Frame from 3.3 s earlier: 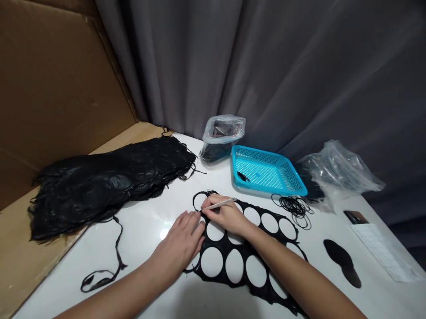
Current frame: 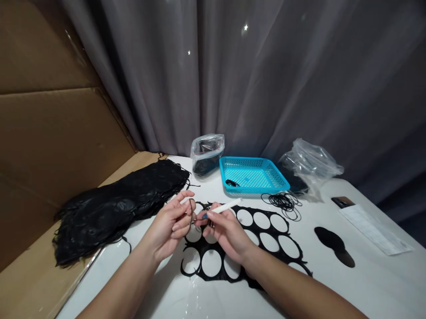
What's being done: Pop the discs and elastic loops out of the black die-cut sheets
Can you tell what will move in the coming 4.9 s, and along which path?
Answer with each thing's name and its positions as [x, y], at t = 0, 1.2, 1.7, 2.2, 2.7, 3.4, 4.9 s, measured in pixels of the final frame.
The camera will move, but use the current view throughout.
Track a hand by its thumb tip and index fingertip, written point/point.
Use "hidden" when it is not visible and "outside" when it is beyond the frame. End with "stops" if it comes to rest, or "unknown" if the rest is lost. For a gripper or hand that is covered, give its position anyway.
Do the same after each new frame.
white pen-shaped tool: [223, 208] [332, 240] [344, 244] [297, 239] [297, 244] [288, 267] [309, 286]
bunch of black elastic loops: [211, 222] hidden hidden hidden [281, 235] [276, 234] [300, 264]
single thin black elastic loop: [193, 213] [297, 196] hidden hidden hidden hidden hidden
left hand: [194, 207]/[191, 196] [300, 197]/[296, 197] [250, 241]/[256, 227] [260, 269]/[275, 250] [262, 278]/[276, 256] [262, 287]/[277, 258] [264, 315]/[285, 289]
right hand: [208, 211]/[210, 216] [310, 235]/[309, 243] [313, 235]/[314, 241] [278, 242]/[278, 245] [278, 245]/[281, 251] [278, 244]/[273, 244] [287, 281]/[294, 292]

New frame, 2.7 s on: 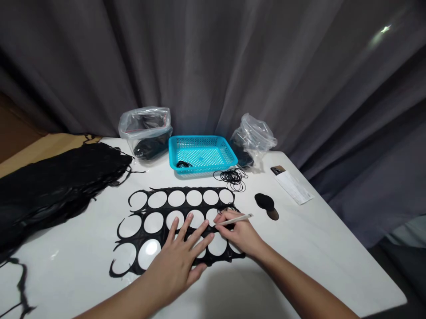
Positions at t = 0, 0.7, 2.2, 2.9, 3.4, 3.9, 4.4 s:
white pen-shaped tool: [234, 220] [225, 243] [240, 255] [271, 192] [220, 246] [215, 271] [214, 287]
bunch of black elastic loops: [222, 214] [218, 214] [234, 238] [263, 194] [215, 235] [209, 245] [207, 248]
left hand: [203, 259]/[216, 235] [204, 267]/[216, 237] [202, 294]/[220, 265] [196, 297]/[218, 268] [187, 299]/[196, 270] stops
right hand: [218, 225]/[221, 230] [219, 223]/[215, 224] [223, 256]/[227, 264] [253, 189]/[254, 195] [200, 257]/[204, 260] [200, 269]/[201, 276] [199, 277]/[195, 282]

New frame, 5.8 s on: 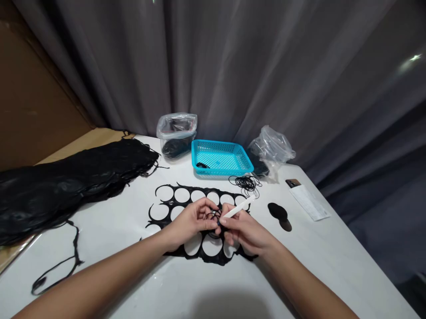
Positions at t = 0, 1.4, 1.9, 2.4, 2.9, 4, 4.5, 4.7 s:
white pen-shaped tool: [237, 209] [232, 228] [256, 185] [215, 212] [210, 217] [238, 178] [192, 214] [191, 217]
bunch of black elastic loops: [214, 219] [222, 217] [244, 182] hidden hidden [229, 183] [184, 211] [184, 211]
left hand: [221, 221]/[218, 212] [203, 252]/[213, 230] [202, 253]/[213, 232] [190, 254]/[194, 231] [191, 257]/[195, 231] [189, 259]/[194, 234] [172, 253]/[173, 230] [172, 254]/[173, 232]
right hand: [221, 220]/[227, 221] [215, 229]/[217, 234] [241, 183]/[243, 189] [198, 219]/[204, 222] [196, 224]/[200, 229] [220, 179]/[224, 184] [176, 223]/[182, 226] [177, 224]/[179, 229]

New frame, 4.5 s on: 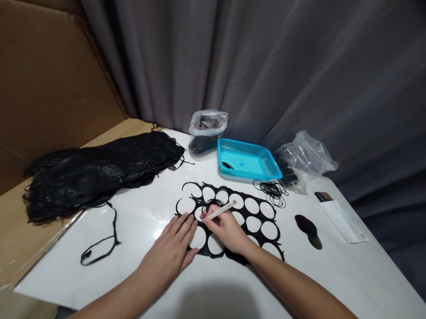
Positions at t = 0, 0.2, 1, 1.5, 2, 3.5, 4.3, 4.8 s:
white pen-shaped tool: [220, 211] [219, 214] [274, 180] [250, 208] [237, 241] [216, 241] [233, 232] [266, 232]
bunch of black elastic loops: [212, 207] [212, 207] [252, 176] [233, 212] [224, 223] [207, 226] [223, 210] [245, 247]
left hand: [198, 246]/[198, 223] [198, 247]/[199, 225] [198, 249]/[198, 225] [201, 259]/[205, 239] [210, 273]/[213, 251] [188, 274]/[197, 253] [186, 270]/[196, 255] [207, 277]/[219, 237]
right hand: [204, 218]/[210, 222] [204, 219]/[206, 224] [252, 174]/[254, 181] [234, 211]/[237, 216] [218, 243]/[223, 251] [199, 248]/[203, 255] [227, 217]/[222, 223] [249, 245]/[250, 247]

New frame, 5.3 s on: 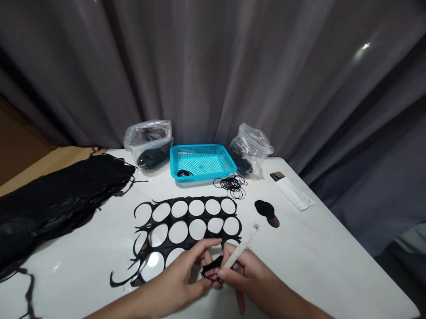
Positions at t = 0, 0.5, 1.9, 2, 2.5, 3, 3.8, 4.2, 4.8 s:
white pen-shaped tool: [238, 251] [240, 226] [240, 230] [240, 230] [240, 231] [224, 179] [216, 158] [230, 155] [328, 206]
black die-cut sheet with open holes: [188, 233] [188, 233] [188, 233] [188, 233] [188, 233] [188, 233] [187, 232] [188, 235] [286, 232]
bunch of black elastic loops: [213, 268] [213, 247] [209, 250] [209, 252] [208, 253] [212, 202] [219, 170] stops
left hand: [215, 287]/[222, 246] [203, 236]/[205, 222] [199, 256]/[203, 224] [199, 257]/[203, 224] [198, 253]/[205, 225] [182, 232]/[188, 218] [181, 248]/[195, 242] [185, 257]/[189, 254] [98, 242]/[109, 227]
right hand: [217, 275]/[221, 277] [228, 236]/[230, 235] [230, 247]/[227, 244] [230, 247]/[227, 245] [228, 247]/[226, 247] [210, 192]/[216, 192] [216, 172]/[219, 171] [220, 170]/[219, 170] [304, 214]/[308, 218]

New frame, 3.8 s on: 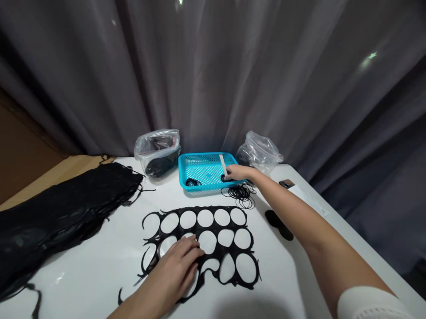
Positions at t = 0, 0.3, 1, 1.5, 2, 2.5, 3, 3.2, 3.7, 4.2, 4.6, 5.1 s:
white pen-shaped tool: [224, 166] [238, 162] [349, 218] [336, 231] [323, 243] [215, 254] [256, 282] outside [270, 265] [259, 248] [263, 236] [279, 234]
black die-cut sheet with open holes: [198, 245] [198, 246] [292, 238] [308, 238] [324, 238] stops
black die-cut sheet with discs: hidden hidden hidden [25, 238] [20, 235] [39, 238] [156, 313] outside [204, 299] [201, 290] [205, 264] [207, 259]
left hand: [192, 262]/[206, 255] [195, 272]/[199, 269] [110, 256]/[120, 239] [33, 267]/[30, 251] [48, 240]/[43, 244] [79, 165]/[76, 175] [147, 283]/[137, 267] outside [171, 247]/[174, 244] [160, 246]/[152, 249] [175, 227]/[177, 221] [184, 302]/[210, 282]
right hand: [224, 179]/[227, 179] [229, 178]/[227, 178] [322, 226]/[326, 230] unknown

